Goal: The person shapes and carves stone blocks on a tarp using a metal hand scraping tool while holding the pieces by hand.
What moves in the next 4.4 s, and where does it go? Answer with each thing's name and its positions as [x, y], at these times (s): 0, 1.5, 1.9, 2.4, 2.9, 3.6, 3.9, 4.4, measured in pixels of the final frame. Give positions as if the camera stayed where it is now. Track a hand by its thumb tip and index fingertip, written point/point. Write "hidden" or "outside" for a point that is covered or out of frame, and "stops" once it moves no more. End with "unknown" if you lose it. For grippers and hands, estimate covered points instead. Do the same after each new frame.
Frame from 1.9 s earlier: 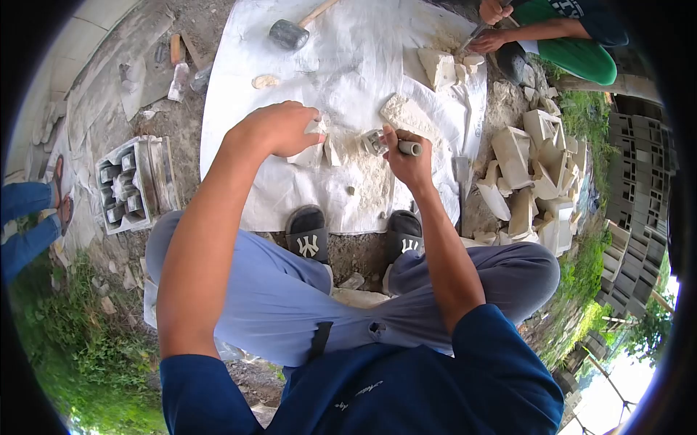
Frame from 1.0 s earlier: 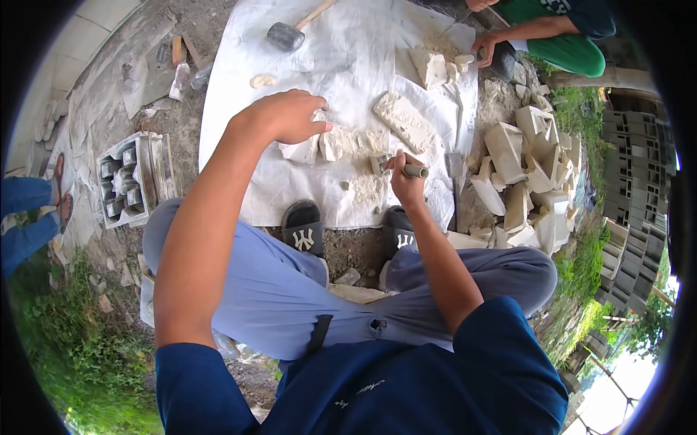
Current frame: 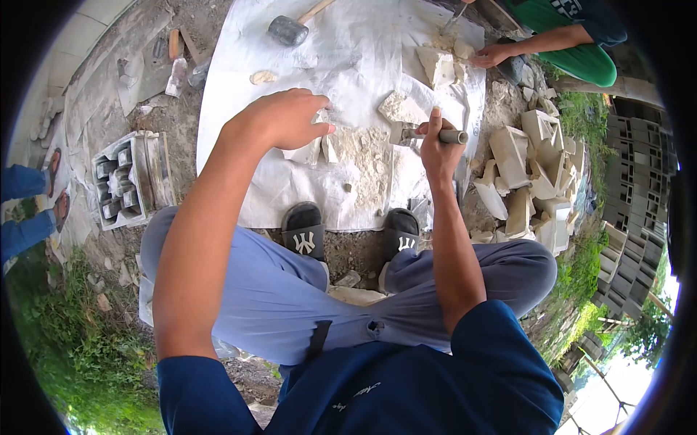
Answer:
metal hand scraping tool with pipe handle: [420, 134] [395, 134] [379, 143] [387, 154] [379, 186] [385, 190] [381, 194] [379, 201]
left hand: [328, 125]/[323, 106] [327, 121]/[321, 102] [330, 121]/[325, 101] [335, 123]/[328, 104] [334, 132]/[328, 110] [310, 153]/[303, 127] [317, 149]/[310, 123] [310, 155]/[303, 131]
right hand: [433, 110]/[420, 131] [392, 115]/[392, 135] [375, 127]/[375, 145] [381, 139]/[383, 156] [374, 173]/[377, 188] [380, 177]/[384, 192] [379, 179]/[379, 194] [377, 188]/[376, 203]

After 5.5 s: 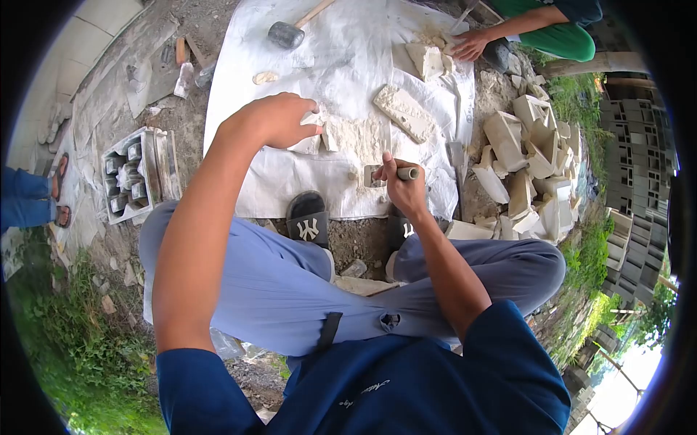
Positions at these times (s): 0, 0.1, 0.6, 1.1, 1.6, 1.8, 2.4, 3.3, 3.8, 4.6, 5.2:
metal hand scraping tool with pipe handle: [386, 174] [389, 176] [385, 181] [387, 175] [397, 171] [379, 180] [382, 175] [377, 186] [377, 181] [390, 175] [393, 179]
right hand: [384, 153]/[378, 174] [385, 156]/[387, 184] [380, 163]/[378, 185] [380, 154]/[381, 179] [390, 148]/[388, 175] [372, 163]/[372, 182] [380, 154]/[381, 179] [372, 167]/[374, 186] [374, 160]/[373, 181] [393, 151]/[391, 182] [391, 161]/[387, 179]

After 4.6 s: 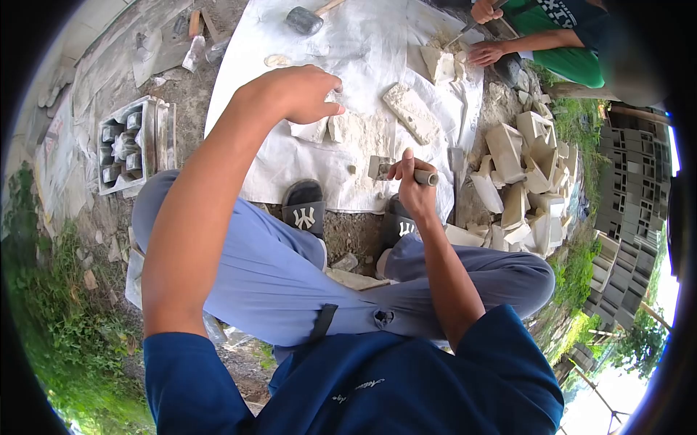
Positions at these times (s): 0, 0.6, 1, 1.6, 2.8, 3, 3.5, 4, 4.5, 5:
metal hand scraping tool with pipe handle: [397, 171] [397, 176] [403, 184] [395, 180] [396, 176] [391, 180] [388, 177] [386, 177] [397, 173] [418, 167]
left hand: [335, 107]/[329, 89] [346, 123]/[340, 104] [344, 126]/[338, 107] [353, 127]/[345, 107] [334, 117]/[327, 100] [344, 120]/[337, 102] [346, 118]/[339, 98] [345, 118]/[338, 98] [348, 118]/[341, 97] [351, 119]/[344, 98]
right hand: [404, 148]/[397, 178] [398, 158]/[391, 175] [395, 162]/[394, 181] [388, 164]/[391, 186] [391, 152]/[390, 176] [388, 159]/[387, 182] [382, 157]/[383, 181] [380, 159]/[382, 180] [393, 153]/[391, 176] [420, 143]/[415, 166]

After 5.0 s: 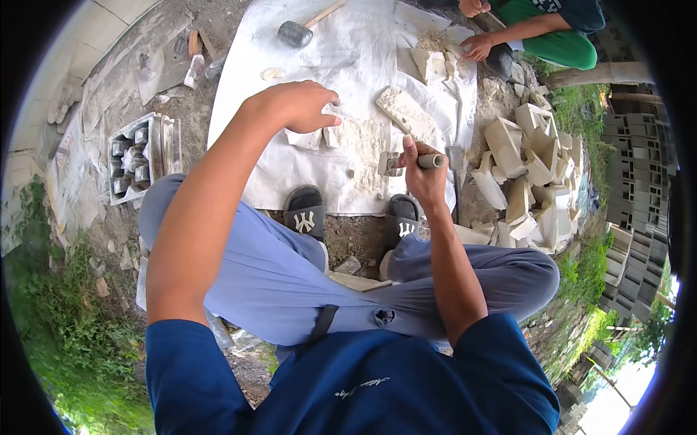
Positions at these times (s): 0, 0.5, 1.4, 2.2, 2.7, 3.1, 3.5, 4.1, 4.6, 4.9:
metal hand scraping tool with pipe handle: [405, 162] [385, 164] [393, 119] [383, 132] [381, 130] [378, 134] [381, 121] [370, 132] [369, 134] [378, 123]
left hand: [334, 121]/[329, 103] [318, 122]/[312, 104] [321, 108]/[317, 94] [326, 107]/[322, 94] [325, 105]/[321, 91] [330, 102]/[326, 89] [332, 101]/[329, 88] [328, 102]/[324, 89] [326, 100]/[322, 88] [323, 104]/[319, 91]
right hand: [404, 138]/[403, 162] [380, 147]/[381, 161] [437, 96]/[421, 129] [409, 106]/[400, 135] [400, 105]/[396, 133] [387, 110]/[387, 137] [398, 94]/[393, 121] [371, 110]/[374, 133] [376, 109]/[375, 134] [389, 93]/[388, 122]

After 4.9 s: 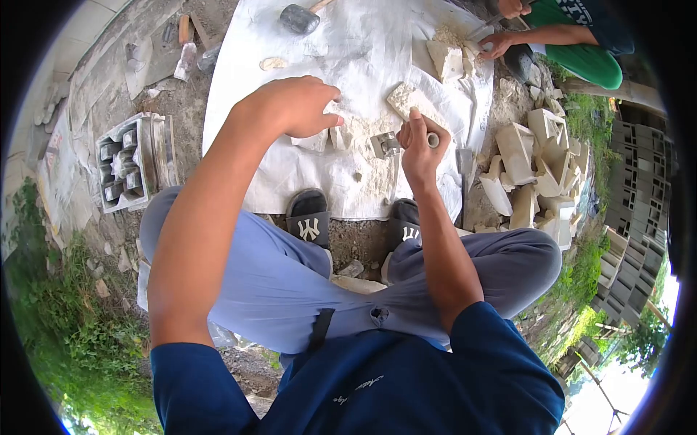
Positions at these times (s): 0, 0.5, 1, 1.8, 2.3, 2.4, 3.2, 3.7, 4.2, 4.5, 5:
metal hand scraping tool with pipe handle: [397, 142] [392, 143] [394, 140] [389, 148] [395, 148] [398, 145] [400, 139] [395, 133] [402, 127] [415, 131] [415, 142]
left hand: [336, 119]/[330, 99] [334, 120]/[327, 100] [332, 120]/[325, 99] [346, 144]/[342, 123] [406, 164]/[403, 138] [416, 152]/[404, 146] [415, 126]/[399, 144] [406, 116]/[393, 136] [415, 111]/[402, 128] [429, 115]/[414, 133] [426, 125]/[410, 143]
right hand: [413, 109]/[409, 142] [402, 115]/[399, 145] [412, 107]/[410, 140] [389, 132]/[399, 142] [456, 161]/[460, 139] [481, 168]/[477, 137] [511, 179]/[512, 166] [505, 177]/[504, 148] [510, 176]/[507, 150] [515, 175]/[515, 163] [510, 175]/[506, 151]

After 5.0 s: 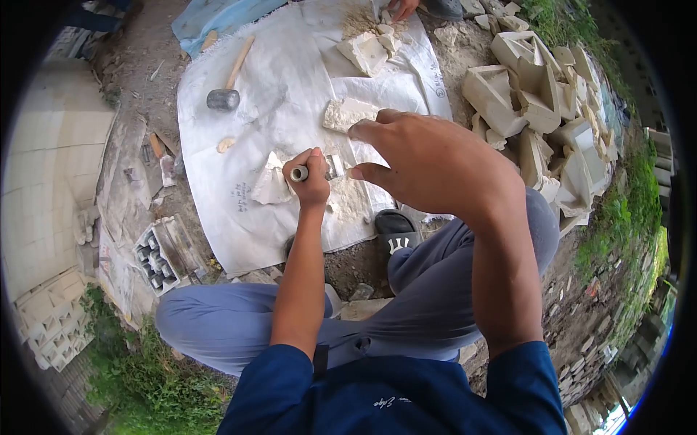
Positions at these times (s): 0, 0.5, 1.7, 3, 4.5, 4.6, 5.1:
metal hand scraping tool with pipe handle: [314, 171] [325, 179] [325, 182] [287, 193] [278, 181] [273, 181] [268, 187]
small flat white stone piece: [291, 182] [291, 182] [287, 183] [305, 195] stops
left hand: [315, 149]/[312, 174] [329, 159]/[327, 180] [298, 187]/[285, 187] [305, 201]/[294, 195] [304, 202]/[294, 200] stops
right hand: [369, 167]/[370, 134] [367, 170]/[368, 134] [330, 173]/[335, 171] [274, 155]/[301, 182] [268, 149]/[286, 175] [263, 149]/[282, 175] [260, 155]/[278, 180]

